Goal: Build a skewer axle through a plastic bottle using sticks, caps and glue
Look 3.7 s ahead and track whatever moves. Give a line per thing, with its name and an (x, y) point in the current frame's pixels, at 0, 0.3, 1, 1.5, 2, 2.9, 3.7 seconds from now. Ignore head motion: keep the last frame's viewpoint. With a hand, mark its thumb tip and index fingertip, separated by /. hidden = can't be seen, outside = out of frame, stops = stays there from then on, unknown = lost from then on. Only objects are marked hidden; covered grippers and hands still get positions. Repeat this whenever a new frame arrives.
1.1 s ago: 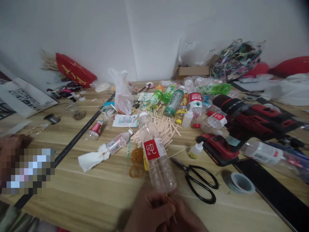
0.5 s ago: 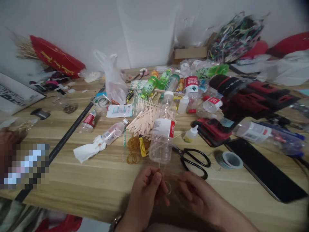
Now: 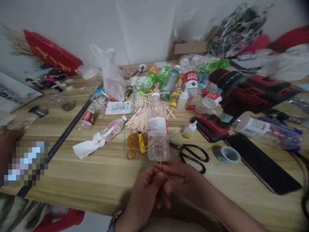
clear red-labelled bottle with skewer axle: (158, 130) (167, 128) (184, 128) (160, 137) (157, 132) (135, 126) (161, 136)
yellow rubber band: (163, 174) (164, 172) (154, 176) (159, 182) (162, 177) hidden hidden
left hand: (167, 168)/(165, 180) (165, 173)/(165, 176) (136, 177)/(132, 194) (153, 190)/(161, 203) (172, 187)/(167, 202) (157, 167)/(159, 179) (165, 175)/(169, 172)
right hand: (159, 183)/(157, 188) (159, 173)/(162, 189) (160, 174)/(159, 188) (160, 183)/(161, 204) (159, 179)/(164, 200) (159, 183)/(163, 194) (160, 195)/(164, 208)

